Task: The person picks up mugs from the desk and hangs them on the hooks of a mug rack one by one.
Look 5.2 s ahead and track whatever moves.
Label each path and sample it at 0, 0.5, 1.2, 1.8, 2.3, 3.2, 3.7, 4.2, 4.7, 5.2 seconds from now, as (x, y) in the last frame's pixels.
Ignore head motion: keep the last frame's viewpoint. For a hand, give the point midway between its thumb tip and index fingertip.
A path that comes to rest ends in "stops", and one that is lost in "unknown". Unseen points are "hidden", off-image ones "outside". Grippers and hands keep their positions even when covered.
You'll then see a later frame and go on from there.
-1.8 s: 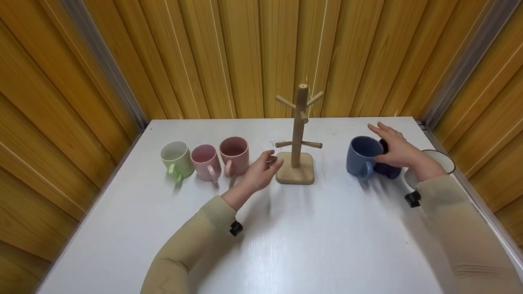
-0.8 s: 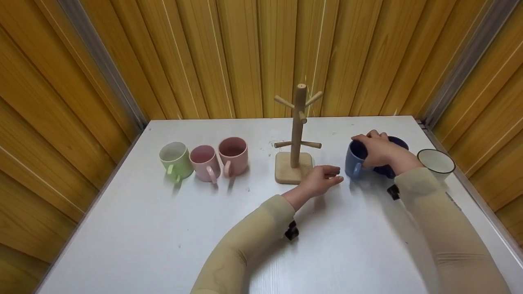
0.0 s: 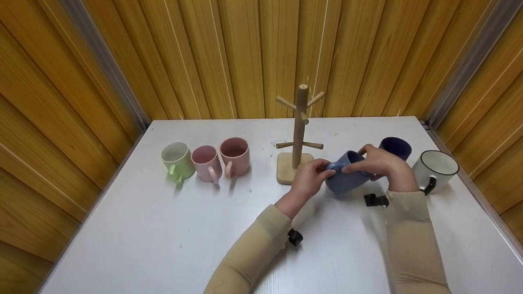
steel blue mug: (346, 174) (315, 173) (286, 166) (291, 167) (291, 166) (289, 168) (284, 165) (285, 159) (274, 153) (274, 153)
left hand: (338, 171) (315, 160) (277, 144) (282, 147) (284, 146) (283, 148) (282, 146) (283, 145) (301, 158) (307, 161)
right hand: (355, 165) (330, 175) (295, 162) (297, 163) (297, 165) (319, 154) (311, 166) (303, 168) (309, 168) (355, 150)

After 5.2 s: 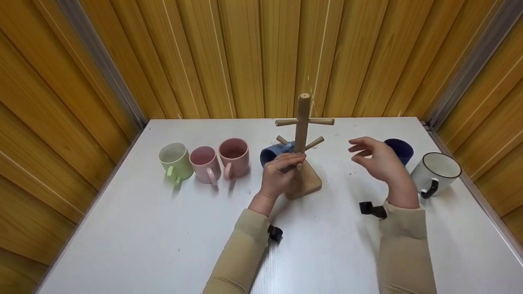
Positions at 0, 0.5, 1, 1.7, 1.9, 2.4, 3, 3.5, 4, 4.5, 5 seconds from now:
navy blue mug: (400, 152) (400, 152) (388, 164) (364, 172) (352, 175) (328, 183) (312, 185) (305, 181) (304, 179) (308, 181) (309, 180)
left hand: (307, 163) (308, 163) (308, 163) (307, 163) (307, 163) (297, 174) (301, 193) (295, 189) (292, 182) (309, 167) (309, 168)
right hand: (356, 152) (397, 152) (395, 158) (375, 163) (361, 167) (338, 174) (319, 171) (315, 170) (314, 169) (313, 169) (323, 148)

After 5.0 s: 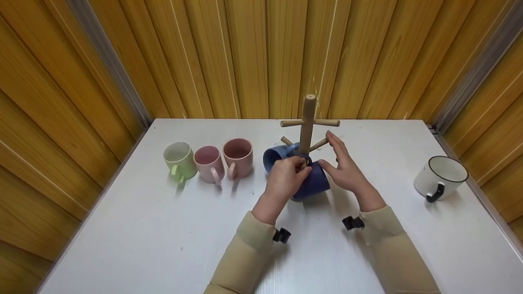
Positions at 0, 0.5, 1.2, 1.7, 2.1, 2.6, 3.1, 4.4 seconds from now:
steel blue mug: (277, 156) (285, 149) (318, 151) (323, 148) (327, 154) stops
navy blue mug: (313, 181) (306, 178) (291, 171) (290, 164) (287, 158) stops
white ribbed mug with black handle: (440, 177) (440, 177) (440, 177) (440, 177) (440, 177) (440, 177) (440, 177) (429, 182)
left hand: (313, 169) (306, 162) (289, 151) (288, 145) (293, 145) (316, 165) stops
right hand: (327, 150) (331, 154) (322, 170) (311, 172) (310, 172) (326, 171) (415, 153) (435, 174)

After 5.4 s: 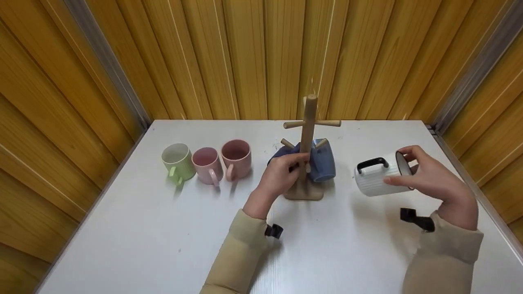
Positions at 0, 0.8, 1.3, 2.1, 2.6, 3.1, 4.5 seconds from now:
white ribbed mug with black handle: (382, 176) (330, 190) (317, 187) (309, 188) (308, 187) (308, 187) hidden
salmon pink mug: (236, 158) (236, 158) (236, 158) (236, 158) (237, 158) (240, 159) (281, 190)
left hand: (310, 165) (318, 200) (304, 198) (252, 170) (237, 173) (237, 170) (274, 180)
right hand: (395, 169) (341, 175) (328, 179) (324, 178) (325, 178) (325, 176) (293, 194)

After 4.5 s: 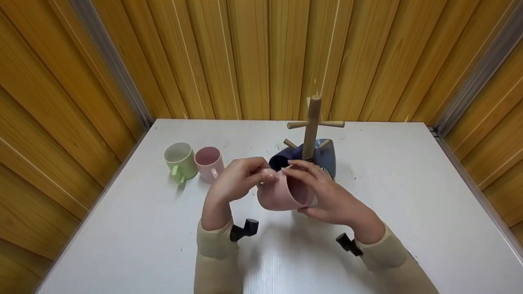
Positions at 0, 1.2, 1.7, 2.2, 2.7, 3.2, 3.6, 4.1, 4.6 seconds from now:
steel blue mug: (326, 157) (326, 157) (326, 157) (326, 157) (326, 157) (325, 167) (319, 181) (318, 189) (320, 191)
white ribbed mug with black handle: hidden (306, 192) (306, 192) (306, 192) (306, 192) (302, 191) (289, 189) stops
salmon pink mug: (284, 190) (291, 153) (298, 153) (302, 154) (304, 156) (294, 153) (287, 144) (290, 140) (284, 140)
left hand: (277, 180) (280, 146) (285, 145) (297, 140) (298, 139) (288, 133) (287, 124) (287, 121) (238, 154)
right hand: (296, 194) (309, 159) (311, 158) (307, 160) (342, 140) (339, 145) (327, 151) (318, 146) (313, 142)

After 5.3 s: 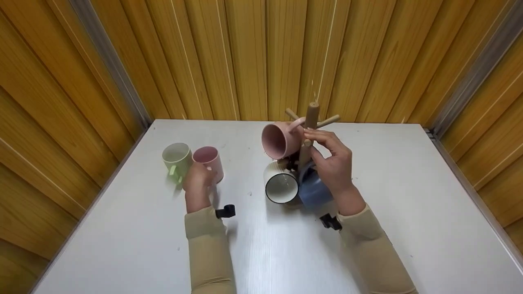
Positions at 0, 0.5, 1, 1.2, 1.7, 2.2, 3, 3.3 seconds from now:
light pink mug: (208, 163) (213, 164) (220, 154) (227, 155) (256, 172) (288, 189) (312, 163) (310, 163)
left hand: (215, 176) (207, 163) (211, 149) (216, 149) (248, 163) (287, 176) (302, 172) (300, 171)
right hand: (310, 142) (309, 142) (310, 143) (310, 144) (313, 150) (296, 191) (329, 160) (326, 159)

